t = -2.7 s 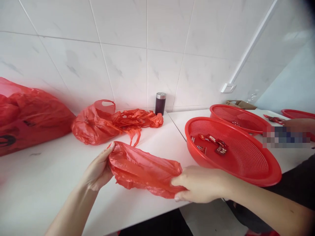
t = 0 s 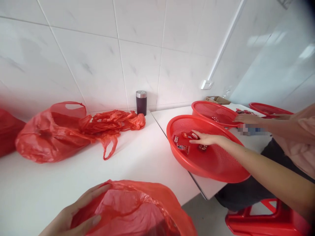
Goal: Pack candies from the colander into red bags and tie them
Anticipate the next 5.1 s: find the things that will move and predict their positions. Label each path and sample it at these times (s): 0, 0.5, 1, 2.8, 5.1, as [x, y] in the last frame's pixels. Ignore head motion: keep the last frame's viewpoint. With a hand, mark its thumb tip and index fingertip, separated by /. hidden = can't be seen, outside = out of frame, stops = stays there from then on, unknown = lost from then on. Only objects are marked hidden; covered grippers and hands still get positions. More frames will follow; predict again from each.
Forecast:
red plastic bag: [135, 211] [136, 206] [136, 201] [138, 191] [130, 210]
handful of red wrapped candies: [183, 142] [177, 142] [175, 135] [131, 190] [131, 190]
handful of red wrapped candies: [202, 147] [202, 147] [202, 147] [173, 136] [133, 190]

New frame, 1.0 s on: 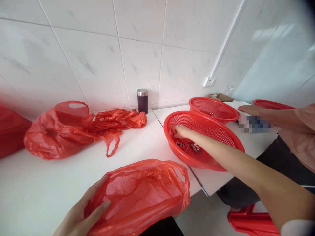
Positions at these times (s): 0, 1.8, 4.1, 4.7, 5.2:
red plastic bag: [138, 197] [140, 187] [132, 204] [105, 164] [102, 161]
handful of red wrapped candies: [176, 133] [133, 186] [133, 186] hidden hidden
handful of red wrapped candies: [191, 147] [175, 134] [135, 185] hidden hidden
left hand: [106, 198]/[106, 176] [93, 185]/[82, 172] [77, 220]/[80, 228] [12, 121]/[46, 123] [32, 91]/[66, 106]
right hand: [176, 136]/[174, 134] [170, 140]/[171, 133] unknown

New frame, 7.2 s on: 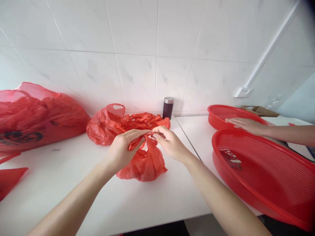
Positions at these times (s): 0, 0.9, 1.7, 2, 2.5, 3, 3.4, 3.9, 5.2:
red plastic bag: [144, 163] [141, 160] [144, 158] [144, 158] [143, 162] [144, 167] [147, 169] hidden [25, 181]
red plastic bag: [162, 123] [162, 123] [162, 123] [162, 123] [162, 123] [162, 123] [162, 123] [162, 123] [160, 145]
left hand: [143, 139]/[150, 132] [130, 144]/[132, 147] [130, 149]/[133, 150] [130, 149]/[132, 150] [128, 150]/[128, 154] [116, 162]/[114, 170] [138, 160]/[141, 160] unknown
right hand: [152, 134]/[150, 137] [147, 151]/[147, 149] [157, 149]/[156, 148] [157, 149]/[156, 148] [160, 143]/[162, 152] [173, 134]/[172, 145] [174, 134]/[173, 142] [169, 138]/[170, 141] [182, 142]/[178, 136]

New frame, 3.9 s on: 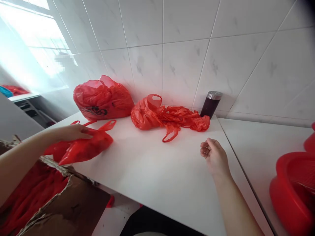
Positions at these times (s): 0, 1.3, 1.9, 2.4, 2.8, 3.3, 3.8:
red plastic bag: [199, 123] [194, 144] [187, 149] [181, 157] [184, 169] [180, 163] [190, 165]
right hand: [207, 139]/[208, 143] [225, 149]/[220, 140] [186, 154]/[185, 145] [199, 171]/[204, 173] [205, 169]/[206, 177] [194, 167]/[190, 154] [226, 178]/[217, 161]

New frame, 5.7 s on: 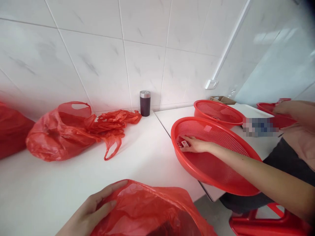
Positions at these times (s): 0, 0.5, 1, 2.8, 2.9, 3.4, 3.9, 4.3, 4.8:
red plastic bag: [150, 213] [159, 214] [155, 199] [124, 171] [116, 172] [113, 178] [92, 207] [77, 207] [114, 180]
handful of red and white wrapped candies: hidden [179, 142] [188, 131] hidden hidden hidden hidden hidden hidden
left hand: [118, 197]/[128, 182] [125, 193]/[133, 179] [119, 189]/[122, 171] unknown

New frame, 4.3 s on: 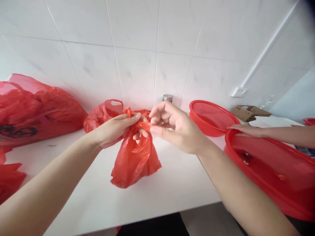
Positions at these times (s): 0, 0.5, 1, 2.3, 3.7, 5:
red plastic bag: [135, 159] [148, 156] [139, 164] [148, 158] [145, 162] [122, 169]
left hand: [145, 117]/[145, 132] [137, 132]/[148, 128] [114, 154]/[118, 160] [136, 146]/[137, 147] [122, 150]/[126, 155] [125, 155]/[123, 155]
right hand: [151, 129]/[151, 122] [148, 128]/[143, 128] [161, 145]/[167, 148] [160, 147]/[161, 148] [164, 144]/[165, 147] [171, 141]/[174, 142]

